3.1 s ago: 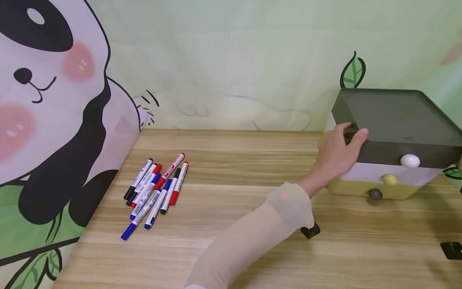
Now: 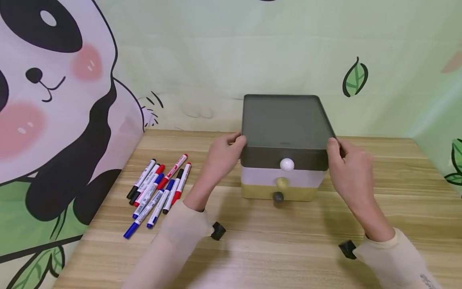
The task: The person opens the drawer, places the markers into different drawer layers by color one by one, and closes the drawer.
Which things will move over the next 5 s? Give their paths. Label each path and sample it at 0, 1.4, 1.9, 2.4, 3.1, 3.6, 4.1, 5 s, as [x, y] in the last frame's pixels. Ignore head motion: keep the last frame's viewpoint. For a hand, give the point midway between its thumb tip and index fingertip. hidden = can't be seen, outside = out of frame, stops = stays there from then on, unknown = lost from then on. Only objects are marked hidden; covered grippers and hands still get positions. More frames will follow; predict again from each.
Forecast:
three-tier drawer box: [284, 146] [254, 144] [252, 144] [253, 144] [252, 144] [249, 144] stops
dark gray drawer with white knob: [286, 158] [286, 158] [286, 158] [286, 158] [286, 158] [286, 158] [286, 158] [245, 156]
left hand: [240, 135] [211, 134] [211, 135] [210, 134] [209, 132] [208, 135] [204, 128] [240, 162]
right hand: [325, 150] [286, 143] [284, 139] [286, 140] [287, 141] [282, 143] [280, 145] [280, 139]

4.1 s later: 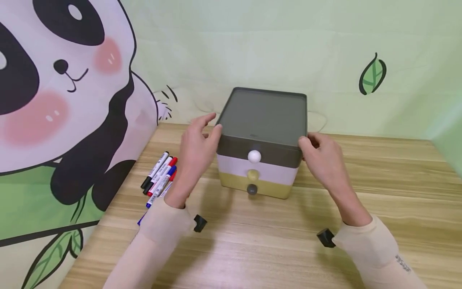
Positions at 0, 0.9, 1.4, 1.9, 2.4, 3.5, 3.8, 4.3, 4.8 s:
dark gray drawer with white knob: [257, 151] [257, 151] [257, 150] [257, 153] [256, 158] [252, 169] [251, 174] [250, 179] [248, 183]
left hand: [218, 121] [252, 156] [253, 156] [251, 158] [248, 167] [240, 194] [240, 205] [239, 216] [236, 222]

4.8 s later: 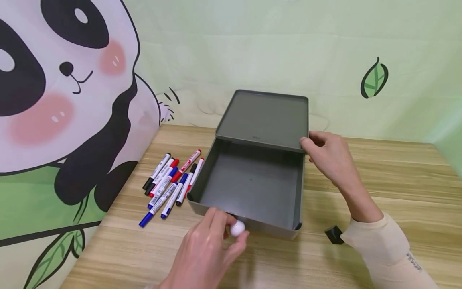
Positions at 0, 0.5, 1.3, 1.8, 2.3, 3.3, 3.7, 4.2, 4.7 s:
left hand: [237, 224] [238, 230] [178, 185] [166, 169] [169, 181] [166, 194] stops

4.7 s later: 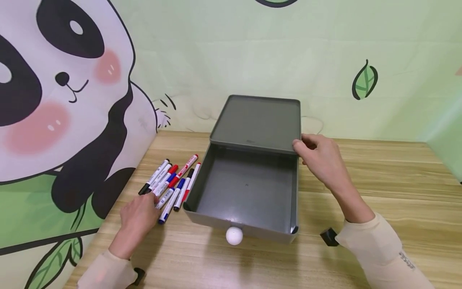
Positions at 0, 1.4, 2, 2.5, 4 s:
blue-capped white marker: [158, 206] [172, 162] [205, 155] [227, 164] [226, 188]
left hand: [161, 202] [173, 167] [202, 160] [220, 169] [192, 155]

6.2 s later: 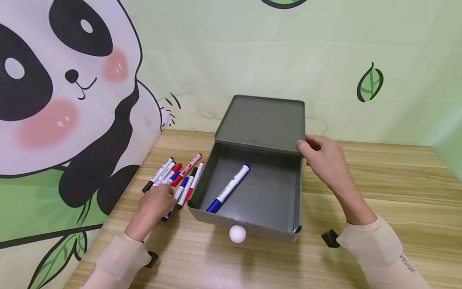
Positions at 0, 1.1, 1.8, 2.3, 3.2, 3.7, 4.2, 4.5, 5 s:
blue-capped white marker: [176, 197] [176, 197] [174, 197] [170, 190] [166, 164] [185, 154] [213, 149] [229, 158] [244, 173]
left hand: [175, 196] [175, 199] [174, 199] [170, 193] [166, 171] [185, 163] [208, 161] [222, 167] [234, 180]

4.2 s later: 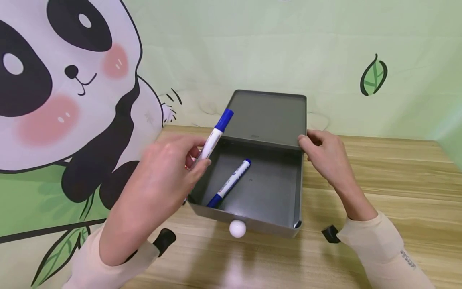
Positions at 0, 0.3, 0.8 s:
blue-capped white marker: [212, 143] [228, 152] [243, 167]
left hand: [208, 156] [222, 162] [234, 175]

